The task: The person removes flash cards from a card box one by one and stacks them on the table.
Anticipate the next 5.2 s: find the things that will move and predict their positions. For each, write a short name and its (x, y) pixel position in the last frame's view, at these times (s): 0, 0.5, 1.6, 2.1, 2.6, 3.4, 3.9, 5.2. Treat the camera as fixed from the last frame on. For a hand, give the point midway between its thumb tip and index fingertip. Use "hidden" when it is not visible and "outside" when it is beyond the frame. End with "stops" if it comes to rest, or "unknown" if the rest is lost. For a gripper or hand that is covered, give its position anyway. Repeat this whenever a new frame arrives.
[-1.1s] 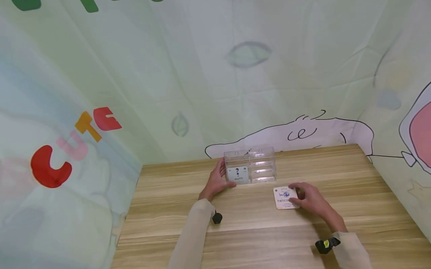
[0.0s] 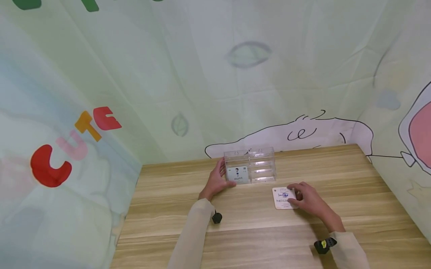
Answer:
right hand: (278, 193) (278, 194) (270, 181) (252, 175) (241, 173) (237, 173) stops

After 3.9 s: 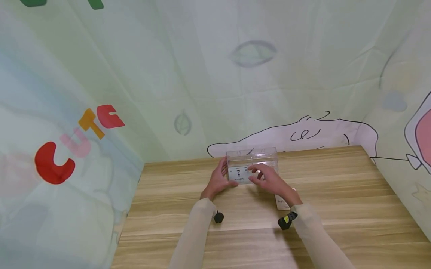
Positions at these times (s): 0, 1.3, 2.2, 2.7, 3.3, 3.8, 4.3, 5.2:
pale blue aunt flash card: (239, 176) (239, 176) (239, 176) (241, 174) (249, 171) (262, 169) (274, 172) (284, 189)
right hand: (240, 173) (239, 173) (237, 177) (238, 174) (244, 168) (256, 165) (268, 168) (279, 183)

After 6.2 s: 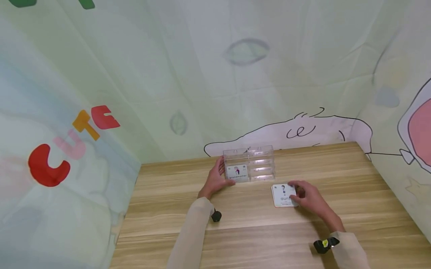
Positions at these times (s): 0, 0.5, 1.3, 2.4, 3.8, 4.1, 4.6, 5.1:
right hand: (280, 189) (278, 190) (275, 190) (275, 184) (239, 170) (237, 171) stops

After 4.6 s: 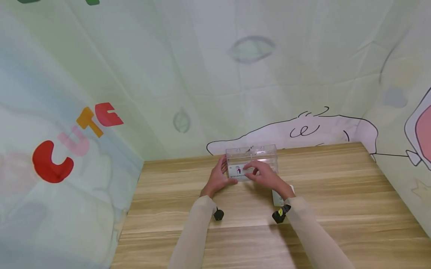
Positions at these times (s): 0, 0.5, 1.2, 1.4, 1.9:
pale blue grandmother flash card: (240, 173) (241, 170) (250, 163) (254, 163) (268, 163)
right hand: (236, 172) (238, 169) (244, 160) (248, 160) (262, 160)

